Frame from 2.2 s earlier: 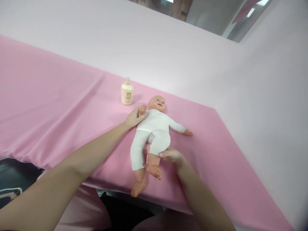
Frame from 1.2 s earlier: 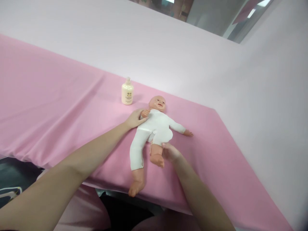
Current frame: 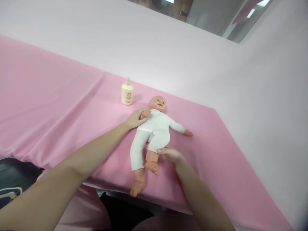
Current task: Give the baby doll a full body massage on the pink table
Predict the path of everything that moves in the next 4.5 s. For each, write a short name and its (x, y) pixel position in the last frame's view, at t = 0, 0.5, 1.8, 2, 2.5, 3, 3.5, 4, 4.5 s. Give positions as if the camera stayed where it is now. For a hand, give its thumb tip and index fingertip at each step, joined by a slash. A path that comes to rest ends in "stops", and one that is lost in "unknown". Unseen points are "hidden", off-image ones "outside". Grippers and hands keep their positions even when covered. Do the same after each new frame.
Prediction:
right hand: (155, 150)/(149, 148) (155, 148)/(147, 145) (151, 157)/(144, 157) stops

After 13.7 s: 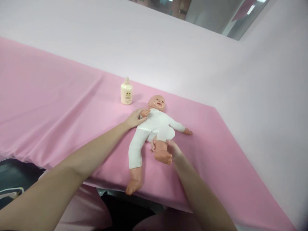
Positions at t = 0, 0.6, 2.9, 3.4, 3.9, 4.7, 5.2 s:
right hand: (167, 139)/(154, 145) (157, 143)/(150, 144) (151, 158)/(144, 152) (154, 158)/(145, 150) (156, 160)/(143, 152) (150, 155)/(144, 148) (161, 141)/(153, 145)

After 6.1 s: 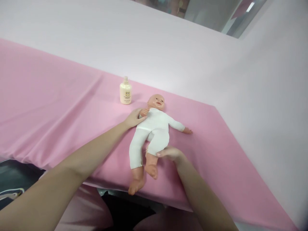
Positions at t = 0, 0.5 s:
right hand: (156, 153)/(149, 152) (163, 139)/(153, 144)

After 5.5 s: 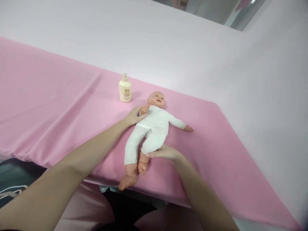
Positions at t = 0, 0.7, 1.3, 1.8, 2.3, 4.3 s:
left hand: (148, 114)/(147, 110) (148, 114)/(147, 110) (148, 113)/(148, 110) (148, 114)/(147, 109) (148, 113)/(147, 109) (138, 102)/(137, 104)

